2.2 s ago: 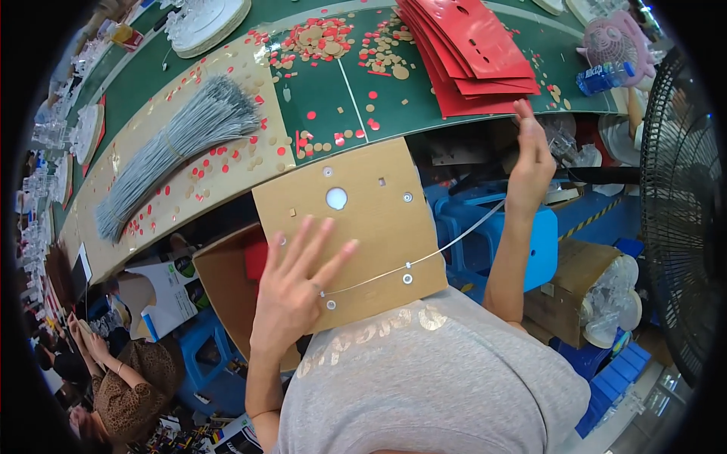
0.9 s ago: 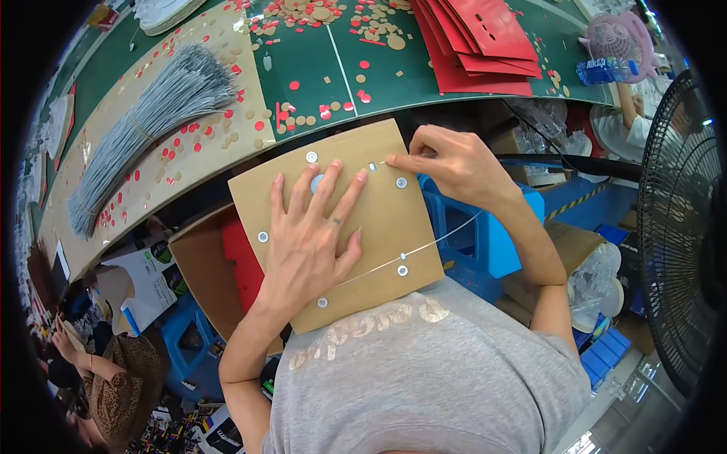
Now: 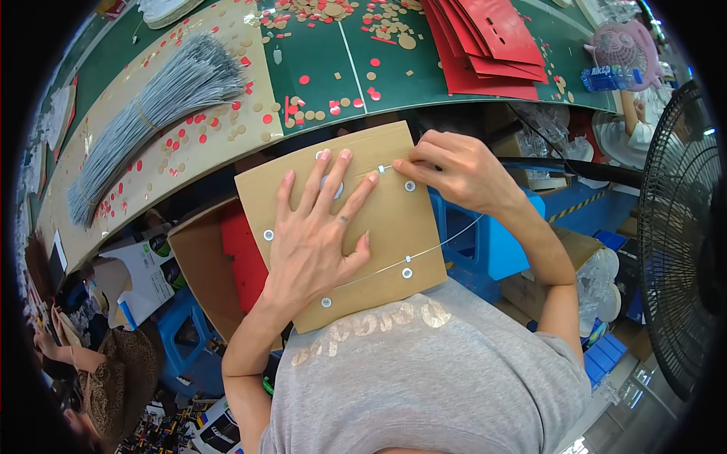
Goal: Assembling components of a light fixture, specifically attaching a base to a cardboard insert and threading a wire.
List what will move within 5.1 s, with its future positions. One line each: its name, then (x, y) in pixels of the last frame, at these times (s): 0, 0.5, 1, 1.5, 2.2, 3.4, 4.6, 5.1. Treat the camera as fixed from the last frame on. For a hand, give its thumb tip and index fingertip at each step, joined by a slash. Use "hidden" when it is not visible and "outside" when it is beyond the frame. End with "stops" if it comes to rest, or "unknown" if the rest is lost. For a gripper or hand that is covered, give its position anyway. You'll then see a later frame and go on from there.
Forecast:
square brown and red cardboard insert: (344, 225) (350, 222) (351, 227) (355, 228) (355, 225) (360, 227) (346, 215) (344, 214)
thin silver tie wire: (441, 244) (440, 244) (428, 251) (434, 246) (433, 250) (431, 252) (371, 266) (369, 265)
left hand: (359, 238)/(375, 176) (361, 232)/(366, 167) (346, 176)/(348, 164) (281, 188)/(275, 179) (294, 202)/(267, 152) (299, 206)/(270, 150) (266, 204)/(267, 211) (261, 194)/(276, 199)
right hand: (425, 179)/(399, 161) (421, 184)/(399, 165) (404, 197)/(392, 184) (341, 186)/(315, 185) (356, 203)/(315, 186) (352, 206)/(331, 189) (415, 229)/(429, 198) (411, 237)/(419, 205)

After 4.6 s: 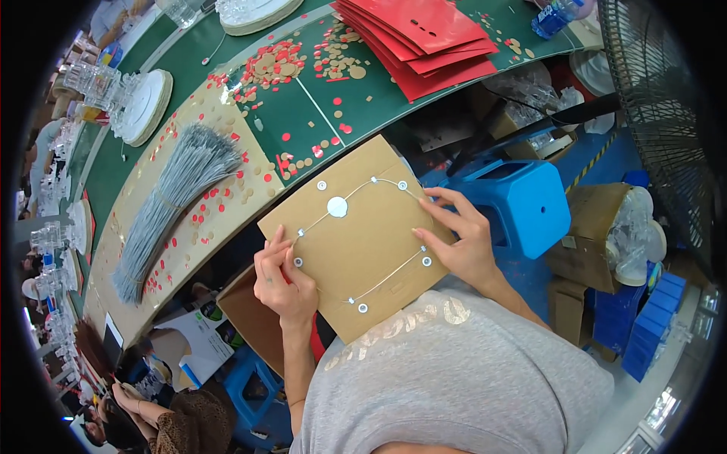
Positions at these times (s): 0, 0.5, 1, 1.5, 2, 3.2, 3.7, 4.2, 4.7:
square brown and red cardboard insert: (354, 238) (351, 238) (350, 233) (355, 242) (375, 271) (362, 262) (361, 262) (367, 260) (364, 257)
thin silver tie wire: (389, 276) (386, 276) (387, 275) (379, 270) (401, 316) (395, 306) (395, 306) (400, 299) (398, 298)
left hand: (285, 247)/(288, 253) (278, 240)/(292, 241) (291, 247)/(299, 253) (309, 278)/(266, 262) (317, 251)/(309, 251) (320, 248)/(320, 235) (322, 248)/(315, 238) (342, 247)/(332, 235) (331, 242)/(322, 227)
right hand: (421, 233)/(422, 201) (420, 241)/(415, 210) (415, 245)/(404, 205) (332, 236)/(297, 196) (368, 224)/(340, 217) (345, 230)/(334, 226) (343, 227)/(336, 224) (339, 218)/(333, 213) (333, 211)/(330, 204)

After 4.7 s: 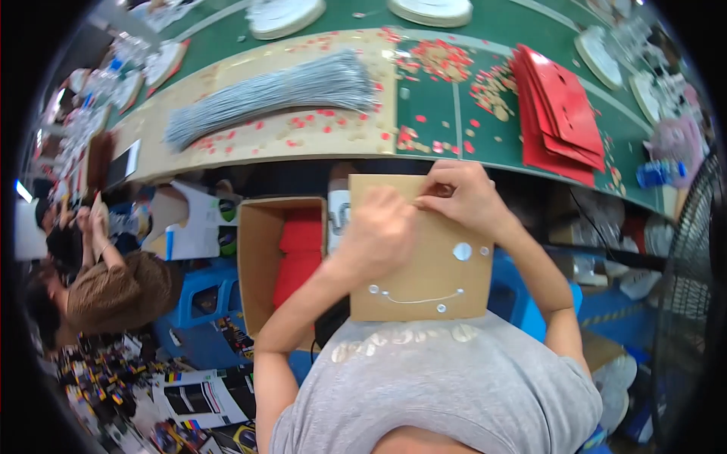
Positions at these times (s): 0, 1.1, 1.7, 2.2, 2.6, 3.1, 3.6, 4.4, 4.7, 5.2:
square brown and red cardboard insert: (423, 250) (424, 253) (423, 232) (597, 27) outside (455, 27) stops
thin silver tie wire: (423, 301) (425, 302) (415, 279) hidden hidden hidden hidden hidden hidden hidden
clear plastic light fixture with round white base: hidden hidden hidden (572, 104) outside outside stops
clear plastic light fixture with round white base: (429, 9) (429, 9) (429, 9) (429, 9) outside (214, 28) (385, 205) (427, 244) (411, 239) (419, 228)
left hand: (404, 220)/(408, 204) (395, 230)/(419, 212) (374, 167)/(388, 168) outside outside unknown
right hand: (424, 199)/(426, 191) (427, 201)/(442, 184) (445, 265)/(453, 243) (598, 115)/(608, 88) outside outside (474, 190)/(458, 174) (481, 242)/(505, 215) (472, 245)/(502, 216) (420, 322)/(423, 326)

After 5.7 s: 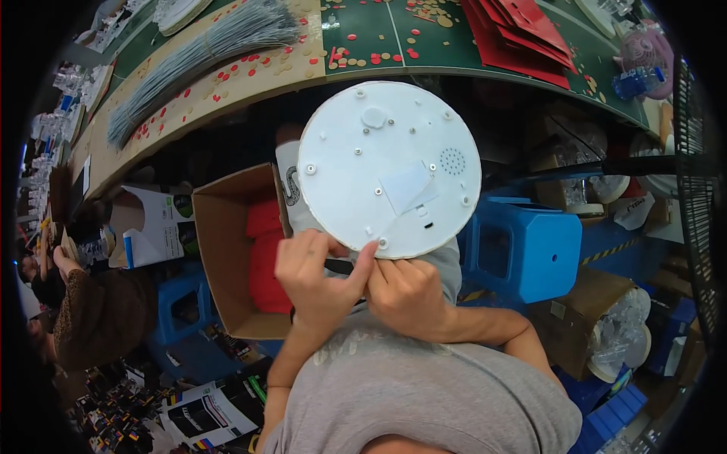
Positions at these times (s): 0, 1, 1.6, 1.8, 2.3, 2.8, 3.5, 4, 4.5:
clear plastic light fixture with round white base: (390, 170) (370, 168) (359, 170) (369, 164) hidden hidden hidden hidden hidden
square brown and red cardboard insert: (529, 20) (521, 8) outside (496, 54) (364, 158) (362, 166) (369, 171) (366, 180) (361, 175)
left hand: (357, 241)/(332, 255) (316, 218)/(327, 245) (297, 215)/(312, 250) (305, 212)/(320, 247) (306, 232)/(318, 244) (305, 242)/(314, 235) (315, 233)/(324, 229) (315, 202)/(290, 142) (315, 176)/(293, 124)
right hand: (370, 267)/(376, 269) (504, 8)/(540, 11) outside (624, 74)/(619, 59) (453, 176)/(464, 138) (453, 185)/(458, 136) (464, 185)/(449, 138) (440, 172)/(413, 126) (447, 144)/(424, 124)

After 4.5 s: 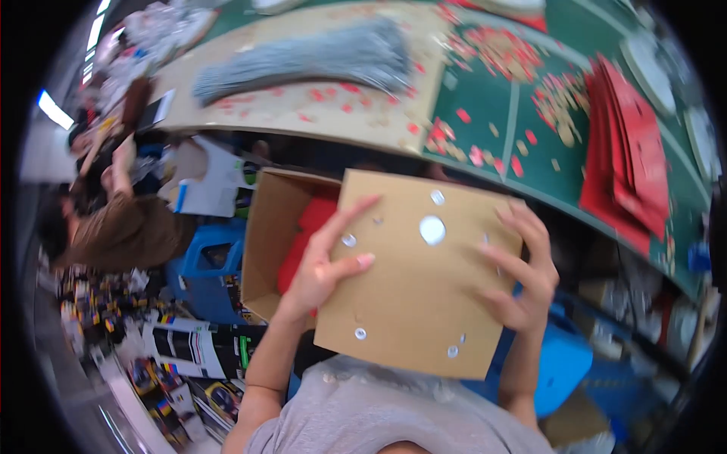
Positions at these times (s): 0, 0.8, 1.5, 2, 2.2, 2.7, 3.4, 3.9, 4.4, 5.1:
square brown and red cardboard insert: (418, 272) (421, 274) (413, 288) (423, 286) (426, 285) (426, 281) (425, 292) (432, 294) (432, 290) (433, 276)
thin silver tie wire: hidden hidden hidden hidden hidden hidden (585, 287) (551, 433) (476, 343) (554, 399)
left hand: (375, 264)/(378, 196) (379, 264)/(379, 200) (366, 286)/(361, 224) unknown
right hand: (505, 286)/(496, 257) (414, 171)/(405, 175) (461, 217)/(460, 218) (462, 132)/(461, 117) (416, 90)/(418, 78) (421, 75)/(425, 72) (639, 445)/(647, 436) outside (492, 360)/(479, 344) (479, 375)/(473, 344)

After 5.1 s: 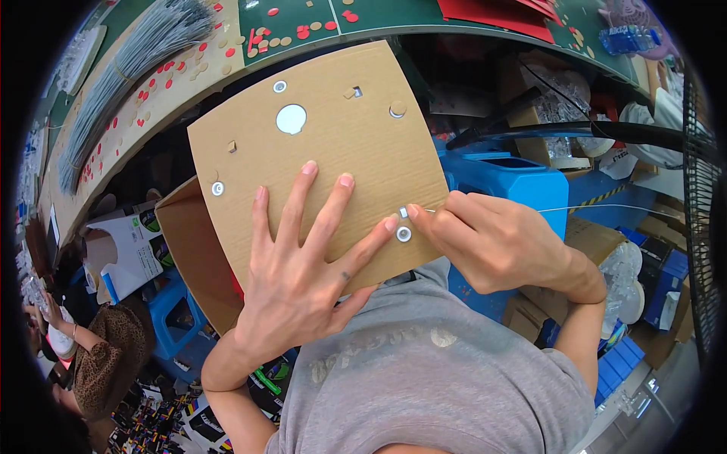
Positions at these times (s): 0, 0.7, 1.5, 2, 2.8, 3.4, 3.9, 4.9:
square brown and red cardboard insert: (318, 170) (316, 169) (305, 157) (322, 147) (319, 156) (325, 160) (321, 159) (322, 169)
thin silver tie wire: (557, 209) (565, 187) (454, 186) (376, 190) (448, 181) (439, 188) (446, 194) (449, 175)
left hand: (358, 288)/(388, 228) (357, 282)/(384, 222) (388, 206)/(385, 176) (313, 224)/(311, 216) (285, 239)/(229, 164) (289, 242)/(232, 160) (280, 250)/(229, 157) (295, 248)/(268, 217)
right hand: (450, 240)/(412, 207) (448, 228)/(415, 198) (412, 220)/(395, 174) (422, 228)/(404, 158) (360, 233)/(310, 230) (370, 249)/(317, 225) (358, 243)/(310, 229) (342, 243)/(304, 234)

